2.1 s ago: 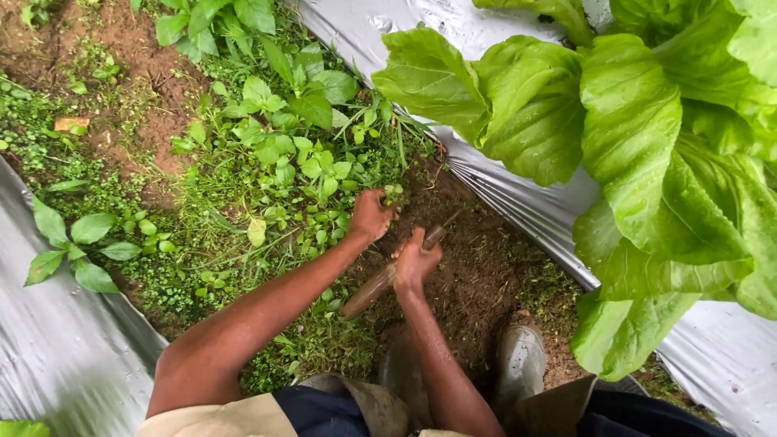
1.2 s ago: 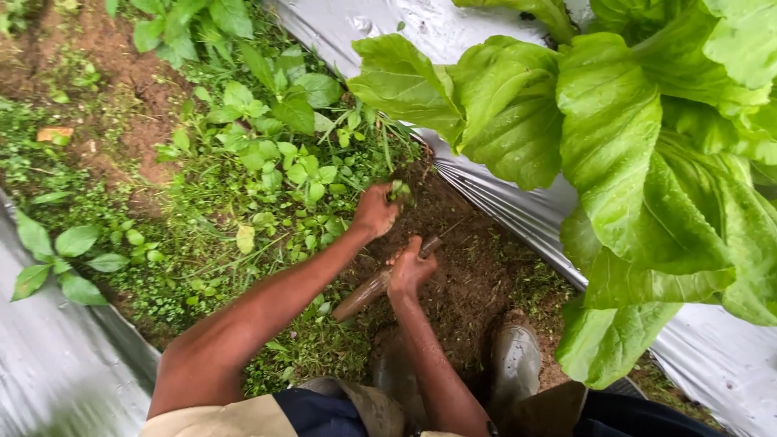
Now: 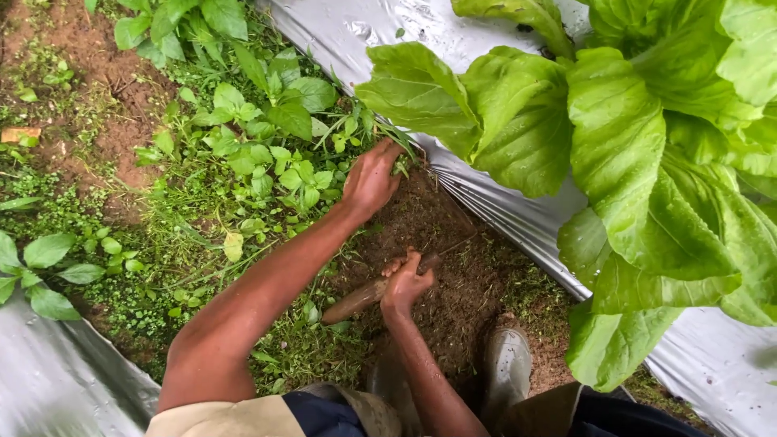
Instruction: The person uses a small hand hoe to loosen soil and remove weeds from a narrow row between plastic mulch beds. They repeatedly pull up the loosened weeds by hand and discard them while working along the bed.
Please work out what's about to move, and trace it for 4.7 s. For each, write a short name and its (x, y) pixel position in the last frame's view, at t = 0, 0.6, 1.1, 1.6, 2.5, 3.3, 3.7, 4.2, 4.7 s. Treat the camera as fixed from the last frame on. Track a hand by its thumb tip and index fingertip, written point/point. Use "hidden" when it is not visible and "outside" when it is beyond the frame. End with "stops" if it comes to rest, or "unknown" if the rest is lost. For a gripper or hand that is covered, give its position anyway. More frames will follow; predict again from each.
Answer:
small hand hoe with wooden handle: (413, 269) (409, 271) (399, 251) (396, 251) (385, 246) (389, 249) stops
left hand: (393, 176)/(404, 151) (377, 211)/(398, 193) (370, 185)/(367, 169) (379, 171)/(379, 157) (373, 173)/(372, 163) (375, 188)/(364, 174) (391, 179)/(370, 154) (379, 191)/(386, 172) (387, 181)/(366, 171)
right hand: (412, 252)/(406, 258) (410, 254)/(405, 262) (395, 233)/(388, 237) (397, 228)/(386, 240) (382, 231)/(372, 245) (382, 235)/(373, 242) (392, 230)/(385, 236) stops

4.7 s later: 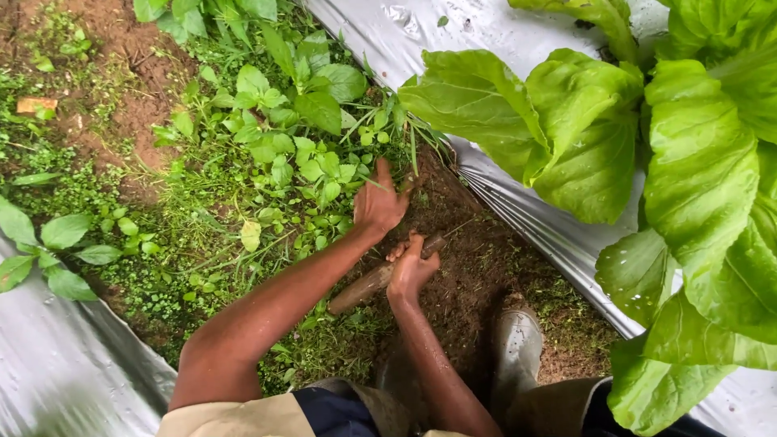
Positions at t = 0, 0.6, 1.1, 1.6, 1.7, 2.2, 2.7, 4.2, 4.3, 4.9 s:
small hand hoe with wooden handle: (415, 255) (411, 254) (406, 260) (407, 258) (403, 260) (403, 257) (407, 261) (395, 256) stops
left hand: (411, 180)/(389, 168) (396, 196)/(394, 178) (398, 196)/(393, 186) (398, 196)/(392, 183) (394, 196)/(389, 185) (382, 214)/(376, 226) (373, 222)/(369, 214) (380, 211)/(374, 211) (375, 210)/(372, 212) (376, 215)/(371, 201)
right hand: (413, 236)/(406, 240) (409, 235)/(399, 243) (402, 247)/(391, 256) (405, 240)/(394, 251) (400, 246)/(386, 257) (399, 241)/(390, 250) (408, 242)/(399, 250) (391, 239)/(386, 251) (397, 244)/(393, 251) (394, 246)/(386, 255)

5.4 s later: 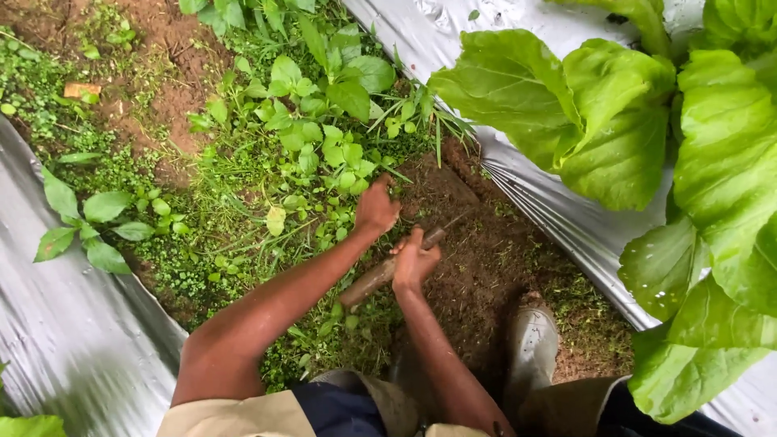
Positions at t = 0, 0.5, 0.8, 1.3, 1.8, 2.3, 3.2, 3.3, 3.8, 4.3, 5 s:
small hand hoe with wooden handle: (420, 248) (418, 249) (414, 252) (417, 254) (428, 258) (420, 248) (407, 253) (409, 254) (416, 245) (435, 243) (414, 278)
left hand: (396, 203)/(395, 189) (393, 208)/(390, 196) (399, 202)/(393, 193) (383, 203)/(375, 217) (405, 205)/(396, 183) (381, 212)/(373, 205) (384, 213)/(379, 207) (383, 214)/(375, 206) (375, 236)/(372, 225) (398, 225)/(394, 203) (392, 244)/(386, 233)
right hand: (416, 231)/(408, 240) (411, 238)/(405, 245) (407, 240)/(402, 249) (412, 238)/(407, 246) (422, 242)/(420, 249) (414, 230)/(409, 237) (395, 245)/(390, 254) (397, 243)/(392, 253) (406, 233)/(404, 243) (424, 229)/(421, 239) (417, 261)/(403, 267)

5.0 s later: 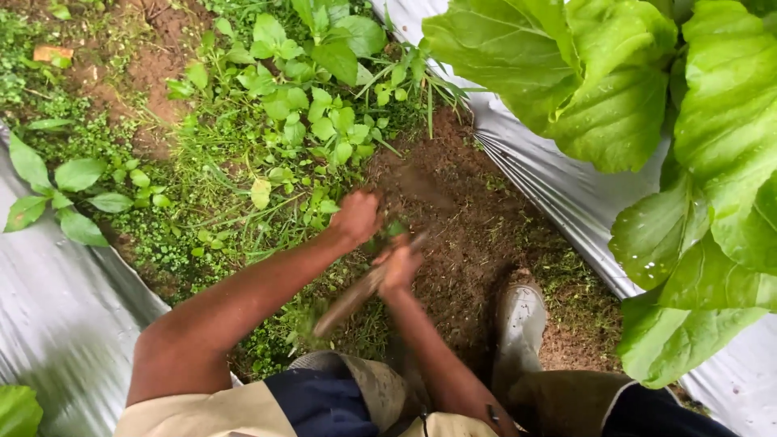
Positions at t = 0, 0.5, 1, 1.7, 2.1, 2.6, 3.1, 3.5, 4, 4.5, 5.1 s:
small hand hoe with wooden handle: (404, 252) (416, 229) (416, 234) (425, 219) (439, 222) (440, 247) (437, 246) (409, 250) (411, 261) (415, 271) (438, 257)
leafy weed clump: hidden hidden hidden hidden hidden hidden hidden (311, 189) (305, 228) (314, 225) (327, 222)
left hand: (382, 219)/(376, 208) (368, 230)/(356, 242) (374, 203)/(364, 185) (367, 207)/(370, 198) (373, 236)/(365, 226) (373, 193)/(368, 194) (344, 229)/(339, 210) (332, 228)/(330, 222) (330, 279)/(330, 284) (324, 250)/(322, 251) (370, 338)/(389, 306)
right hand: (407, 235)/(393, 241) (407, 216)/(400, 227) (401, 224)/(397, 240) (413, 209)/(408, 225) (423, 212)/(422, 223) (427, 240)/(428, 247) (423, 238)/(422, 250) (393, 245)/(395, 259) (399, 259)/(402, 269) (399, 269)/(400, 277) (423, 255)/(425, 262)

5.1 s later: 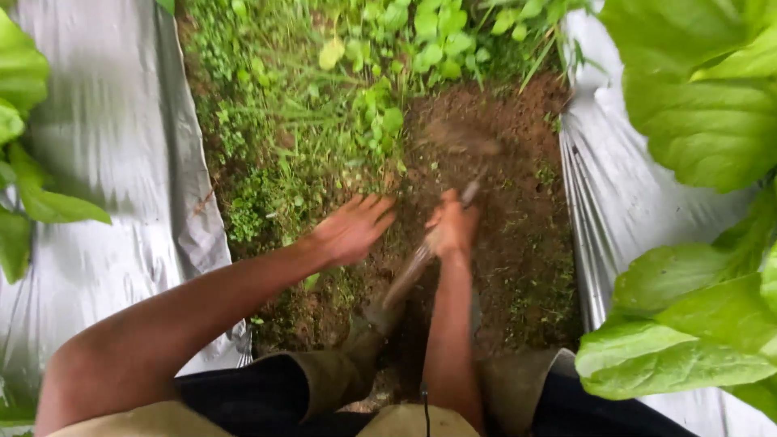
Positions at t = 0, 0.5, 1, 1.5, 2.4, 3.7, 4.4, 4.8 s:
small hand hoe with wooden handle: (458, 206) (456, 199) (461, 202) (460, 206) (416, 219) (416, 189) (403, 195) (412, 185)
leafy weed clump: (379, 119) (379, 119) (379, 119) (379, 119) (379, 119) (379, 119) (382, 104) (362, 104)
left hand: (358, 232)/(390, 218) (363, 322)/(369, 272) (342, 229)/(353, 224) (303, 320)/(344, 298) (301, 207)/(310, 203) (372, 157)/(380, 146) (415, 133)/(416, 126) (379, 139)/(373, 120)
right hand: (445, 196)/(443, 204) (443, 185)/(444, 196) (446, 187)/(448, 198) (446, 192)/(450, 205) (410, 203)/(410, 211) (409, 169)/(401, 183) (390, 189)/(396, 186) (404, 175)/(407, 173)

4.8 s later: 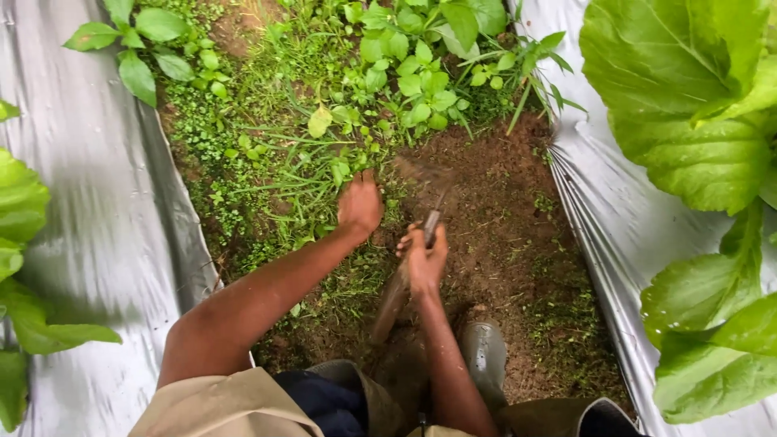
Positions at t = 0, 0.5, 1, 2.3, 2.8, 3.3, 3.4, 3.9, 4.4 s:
small hand hoe with wooden handle: (425, 238) (429, 230) (438, 224) (421, 249) (425, 247) (433, 244) (437, 241) (418, 244) (434, 239)
leafy weed clump: (354, 164) (360, 167) (367, 166) (361, 171) (360, 175) (357, 188) (356, 193) (357, 144) (357, 144)
left hand: (376, 195)/(368, 177) (380, 201)/(373, 196) (382, 196)/(371, 188) (384, 201)/(376, 206) (385, 216)/(374, 204) (377, 223)/(369, 228) (370, 227)/(365, 231) (347, 244)/(340, 228) (369, 220)/(367, 195)
right hand: (416, 230)/(418, 226) (417, 215)/(418, 223) (427, 209)/(422, 224) (407, 245)/(405, 255) (413, 241)/(404, 256) (418, 232)/(417, 248) (420, 226)/(418, 243) (401, 237)/(402, 248) (417, 232)/(414, 243)

